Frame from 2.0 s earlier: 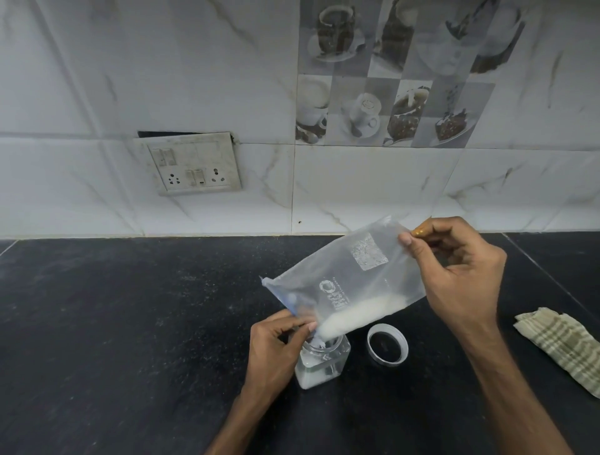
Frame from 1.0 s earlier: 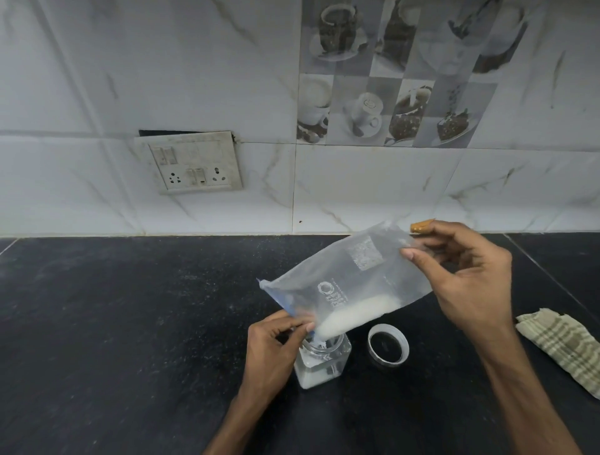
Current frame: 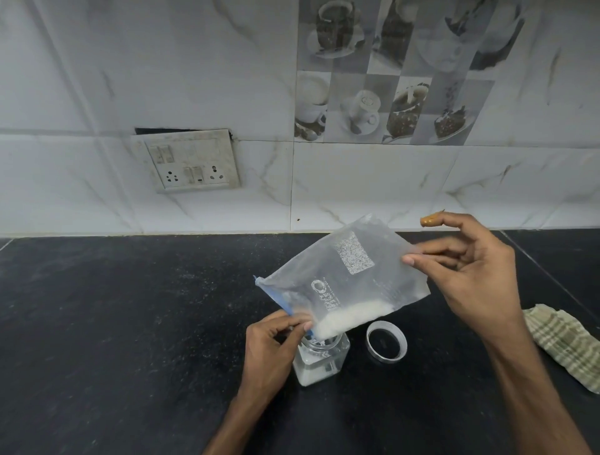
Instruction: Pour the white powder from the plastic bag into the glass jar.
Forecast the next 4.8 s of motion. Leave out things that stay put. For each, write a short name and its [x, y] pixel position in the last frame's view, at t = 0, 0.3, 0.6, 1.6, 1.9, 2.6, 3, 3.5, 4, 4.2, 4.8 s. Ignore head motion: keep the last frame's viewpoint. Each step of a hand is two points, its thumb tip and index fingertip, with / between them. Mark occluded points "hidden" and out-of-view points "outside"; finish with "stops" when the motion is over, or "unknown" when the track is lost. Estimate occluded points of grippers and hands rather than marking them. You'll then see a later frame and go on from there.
right hand: [405, 257]/[423, 217] [402, 257]/[427, 222] [404, 257]/[440, 225] [411, 265]/[422, 256] [411, 265]/[425, 259] [417, 265]/[433, 259] [419, 266]/[436, 261] [419, 264]/[436, 260] [418, 263]/[434, 259] [414, 266]/[428, 261] [422, 263]/[436, 258]

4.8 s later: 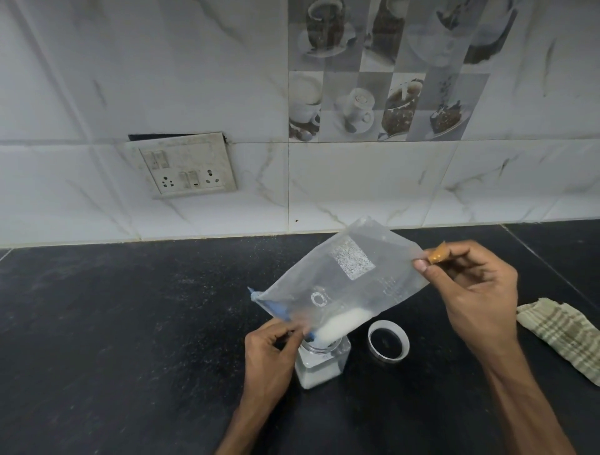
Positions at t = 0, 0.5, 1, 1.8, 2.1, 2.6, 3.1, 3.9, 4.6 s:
right hand: [419, 263]/[433, 257] [417, 261]/[430, 256] [413, 262]/[426, 258] [408, 270]/[413, 244] [398, 279]/[412, 246] [396, 279]/[425, 255] [399, 276]/[424, 264] [395, 278]/[426, 274] [386, 288]/[417, 275]

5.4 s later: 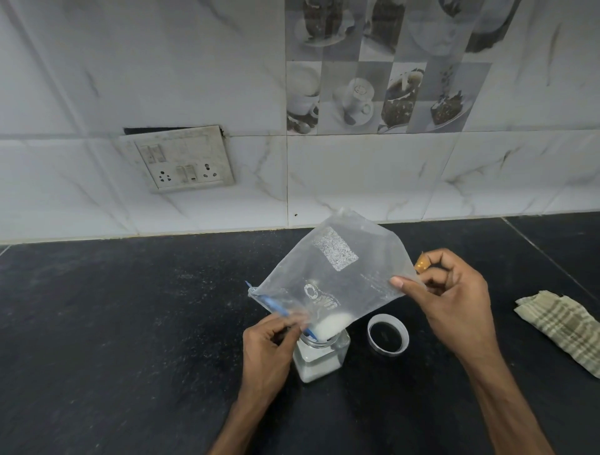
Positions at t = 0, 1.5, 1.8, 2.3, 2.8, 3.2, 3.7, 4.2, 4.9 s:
clear plastic zip bag with blue seal: [335, 272] [334, 268] [334, 267] [334, 263] [334, 266] [330, 266] [329, 264] [325, 265] [319, 271]
right hand: [389, 279]/[415, 272] [397, 267]/[412, 254] [395, 266]/[410, 253] [400, 262]/[415, 251] [401, 263]/[414, 252] [394, 264]/[408, 253] [393, 265]/[406, 253] [385, 270]/[398, 259] [380, 272]/[392, 261]

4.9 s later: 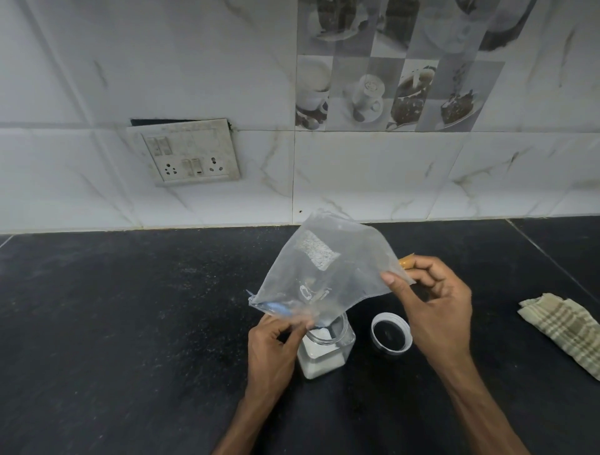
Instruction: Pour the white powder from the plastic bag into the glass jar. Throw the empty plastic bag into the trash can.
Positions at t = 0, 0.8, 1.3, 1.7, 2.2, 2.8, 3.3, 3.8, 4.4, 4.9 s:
clear plastic zip bag with blue seal: [328, 268] [334, 265] [332, 262] [329, 257] [330, 255] [336, 257] [349, 233] [311, 242] [276, 275] [283, 277]
left hand: [310, 322]/[313, 318] [310, 323]/[313, 314] [311, 318]/[311, 309] [306, 317]/[307, 304] [306, 316]/[308, 301] [310, 307]/[311, 293] [304, 249]/[315, 235] [277, 197]/[307, 200] [243, 210]/[268, 208] [259, 293]/[229, 252]
right hand: [391, 271]/[403, 259] [364, 296]/[386, 259] [336, 309]/[346, 286] [333, 307]/[343, 287] [336, 305]/[342, 293] [340, 306]/[350, 285] [349, 308]/[359, 302] [350, 281]/[371, 245] [300, 303]/[307, 284] [328, 273]/[328, 265]

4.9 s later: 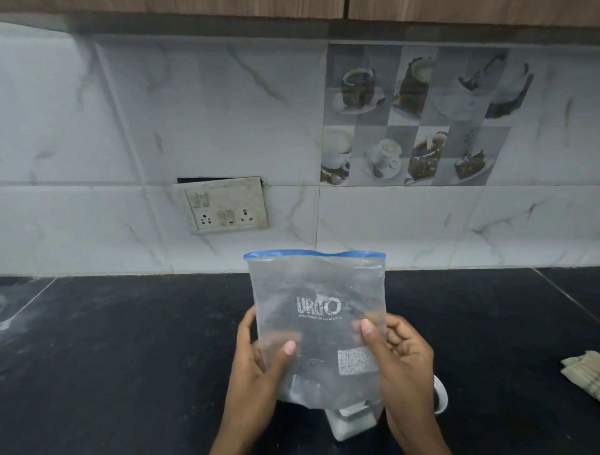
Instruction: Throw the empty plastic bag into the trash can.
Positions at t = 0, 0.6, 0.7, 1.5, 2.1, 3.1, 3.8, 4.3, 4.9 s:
clear plastic zip bag with blue seal: [320, 328] [325, 327] [326, 331] [315, 340] [246, 384] outside outside outside hidden
left hand: [297, 344]/[267, 302] [284, 332]/[276, 299] [283, 330]/[277, 301] [274, 332]/[240, 297] [242, 394]/[251, 380] outside outside outside [377, 390]/[347, 332]
right hand: [363, 325]/[362, 317] [382, 321]/[381, 301] [377, 323]/[383, 306] [355, 326]/[373, 307] [270, 386]/[282, 367] outside outside outside [357, 346]/[363, 341]

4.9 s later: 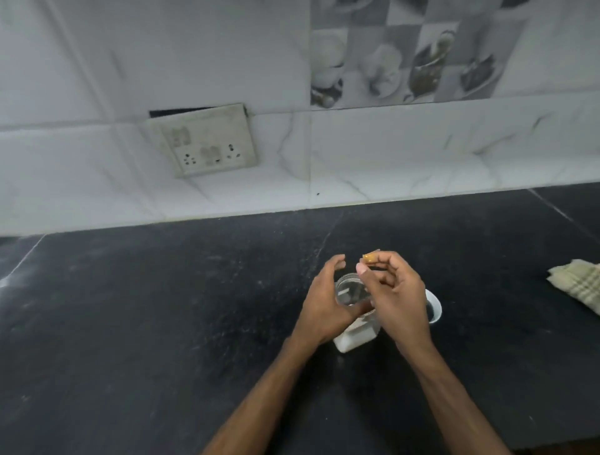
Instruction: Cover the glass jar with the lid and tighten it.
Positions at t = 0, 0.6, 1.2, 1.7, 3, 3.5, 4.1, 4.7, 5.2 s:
round metal jar lid: [430, 307] [415, 305] [405, 293] [356, 277] [356, 291] [357, 291] [351, 292] stops
left hand: [379, 304]/[347, 257] [379, 316]/[363, 269] [379, 318]/[363, 269] [378, 310]/[358, 263] [373, 328]/[344, 265] [373, 329]/[345, 267] [373, 327]/[346, 267] [373, 319]/[318, 258] [374, 322]/[319, 258]
right hand: [358, 266]/[364, 261] [389, 305]/[399, 271] [396, 304]/[400, 268] [346, 283]/[368, 262] [350, 276]/[368, 255] [355, 276]/[369, 248] [346, 305]/[331, 261] [329, 297]/[328, 278] [331, 304]/[327, 277]

